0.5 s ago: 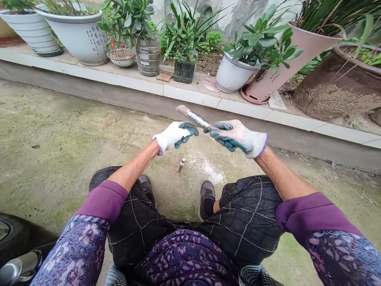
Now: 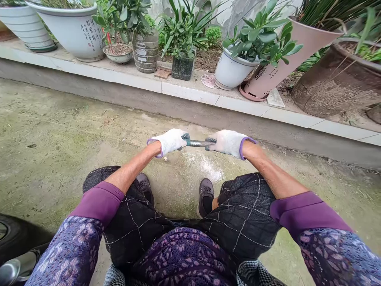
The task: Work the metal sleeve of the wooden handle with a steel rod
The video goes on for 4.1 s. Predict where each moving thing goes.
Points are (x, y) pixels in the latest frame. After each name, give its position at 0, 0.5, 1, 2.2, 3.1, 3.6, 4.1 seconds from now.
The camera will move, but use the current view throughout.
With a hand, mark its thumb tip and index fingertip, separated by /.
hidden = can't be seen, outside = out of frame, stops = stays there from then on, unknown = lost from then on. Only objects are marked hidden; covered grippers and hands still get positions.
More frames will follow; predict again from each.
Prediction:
steel rod with shiny middle: (198, 144) (200, 117) (197, 145) (198, 135) (196, 141) (194, 125) (194, 146)
left hand: (185, 145)/(188, 146) (187, 135)/(191, 135) (184, 144)/(186, 145) (189, 140)/(191, 140) (186, 144)/(187, 144) (190, 135)/(192, 137) (181, 147)/(184, 149)
right hand: (209, 148)/(209, 147) (207, 130)/(206, 130) unknown

